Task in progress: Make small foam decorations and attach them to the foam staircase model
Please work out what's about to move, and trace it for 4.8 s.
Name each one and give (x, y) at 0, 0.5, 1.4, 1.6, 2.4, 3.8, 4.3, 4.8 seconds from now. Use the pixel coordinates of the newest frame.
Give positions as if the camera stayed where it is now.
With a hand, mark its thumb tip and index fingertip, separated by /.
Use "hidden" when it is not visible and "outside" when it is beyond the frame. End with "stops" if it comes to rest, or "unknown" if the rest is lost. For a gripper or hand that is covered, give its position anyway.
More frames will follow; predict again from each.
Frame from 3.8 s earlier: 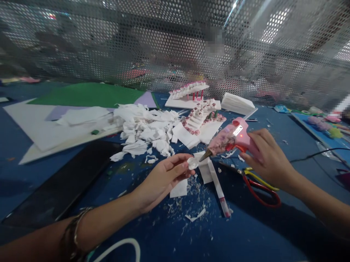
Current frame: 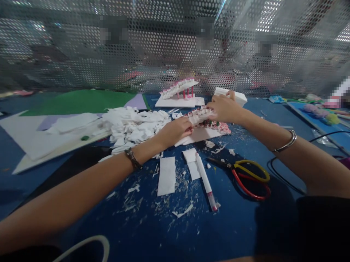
left hand: (192, 132)/(193, 130) (191, 130)/(191, 130) (182, 132)/(190, 132) (182, 132)/(190, 132) (182, 136)/(185, 135) (181, 159)/(172, 145) (191, 164)/(190, 155) (189, 157)/(188, 157)
right hand: (209, 116)/(209, 109) (209, 116)/(209, 110) (209, 116)/(209, 109) (209, 116)/(209, 109) (210, 114)/(210, 107) (189, 144)/(178, 140) (207, 167)/(212, 171) (223, 160)/(219, 162)

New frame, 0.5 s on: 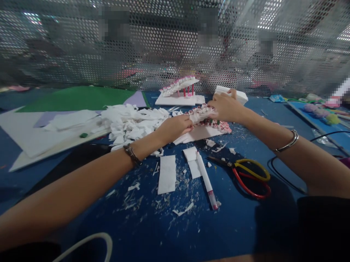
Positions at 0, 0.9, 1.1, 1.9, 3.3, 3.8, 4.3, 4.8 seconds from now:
left hand: (192, 129)/(192, 128) (182, 130)/(191, 130) (182, 131)/(190, 131) (183, 134)/(185, 133) (182, 158)/(172, 144) (191, 163)/(190, 154) (189, 156)/(188, 156) (182, 151)/(181, 152)
right hand: (209, 114)/(210, 108) (210, 115)/(210, 108) (210, 115)/(210, 108) (210, 112)/(211, 105) (190, 143)/(178, 138) (208, 166)/(213, 169) (224, 158)/(219, 161) (224, 164)/(220, 161)

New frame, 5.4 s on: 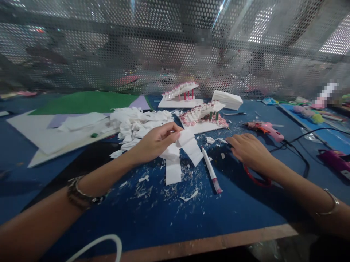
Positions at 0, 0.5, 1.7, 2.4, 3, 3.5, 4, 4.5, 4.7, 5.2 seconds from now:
white and pink marker pen: (211, 170) (213, 171) hidden (183, 141) stops
long white paper strip: (189, 146) (156, 155) (207, 150) (204, 171) (214, 161) (220, 156) (220, 156) (220, 157) (222, 157) (214, 169)
left hand: (181, 133)/(179, 138) (161, 126)/(157, 136) (197, 144)/(200, 144) (195, 180)/(205, 177) (199, 186)/(200, 180) (203, 186)/(201, 185) (200, 183)/(199, 181) (200, 185)/(200, 182) (200, 182)/(200, 181) (202, 180)/(199, 181)
right hand: (232, 150)/(225, 147) (212, 172)/(208, 171) (213, 148)/(214, 153) (209, 178)/(208, 169) (207, 183)/(208, 184) (206, 184)/(206, 184) (206, 183)/(206, 181) (206, 184)/(205, 181) (207, 181)/(206, 182) (220, 161)/(218, 163)

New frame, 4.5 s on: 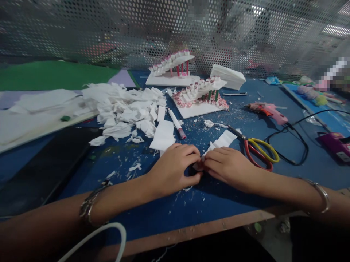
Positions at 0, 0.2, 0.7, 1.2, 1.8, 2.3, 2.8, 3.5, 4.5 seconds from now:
red and yellow scissors: (252, 146) (252, 146) (252, 146) (251, 145) (240, 130) stops
long white paper strip: (221, 143) (223, 143) (214, 156) (219, 147) (193, 138) (198, 156) (207, 117) (199, 140) (199, 138)
left hand: (199, 172)/(198, 169) (199, 169)/(199, 167) (201, 167)/(198, 168) (200, 161)/(195, 163) (178, 117)/(170, 118) (200, 130)/(192, 129) (205, 113)/(207, 110) (204, 170)/(200, 171) (198, 165)/(200, 165)
right hand: (205, 171)/(204, 168) (207, 168)/(205, 169) (223, 147)/(220, 150) (254, 167)/(258, 163) (242, 140)/(243, 138) (206, 132)/(207, 129) (222, 106)/(212, 108) (210, 173)/(209, 172) (209, 168)/(207, 169)

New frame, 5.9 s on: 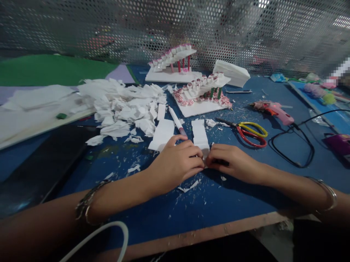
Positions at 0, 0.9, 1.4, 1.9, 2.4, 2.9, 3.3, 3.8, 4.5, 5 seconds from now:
long white paper strip: (200, 137) (199, 131) (201, 142) (208, 147) (211, 151) (209, 148) (208, 149) (206, 150) (205, 143) (209, 130)
left hand: (202, 166)/(203, 168) (203, 154)/(201, 157) (198, 137)/(197, 138) (200, 137)/(195, 137) (201, 139)/(198, 137) (197, 134)/(198, 136) (200, 134)/(194, 136) (198, 133)/(195, 136) (197, 120)/(194, 121) (203, 109)/(201, 110)
right hand: (210, 165)/(208, 168) (206, 150)/(204, 150) (202, 135)/(197, 128) (202, 135)/(197, 127) (200, 136)/(202, 136) (201, 136)/(203, 134) (199, 138)/(201, 136) (201, 136)/(201, 133) (206, 119)/(203, 118) (209, 101)/(206, 104)

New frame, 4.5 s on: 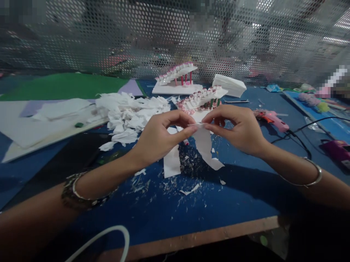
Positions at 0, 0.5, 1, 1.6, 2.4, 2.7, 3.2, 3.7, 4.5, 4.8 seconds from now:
long white paper strip: (205, 147) (208, 136) (205, 141) (205, 145) (204, 143) (204, 143) (206, 140) (206, 131) (210, 130) (212, 128)
left hand: (198, 127)/(196, 128) (203, 119)/(201, 119) (200, 164)/(198, 165) (199, 174)/(199, 175) (200, 169)/(201, 172) (202, 176)/(202, 170) (202, 161)/(201, 162) (204, 124)/(204, 128) (203, 114)/(204, 119) (205, 115)/(205, 120)
right hand: (205, 127)/(203, 126) (208, 112)/(206, 114) (209, 164)/(212, 165) (206, 178)/(207, 175) (206, 170)/(206, 172) (207, 173)/(205, 173) (208, 161)/(206, 160) (207, 125)/(205, 125) (209, 118)/(202, 116) (211, 120)/(204, 120)

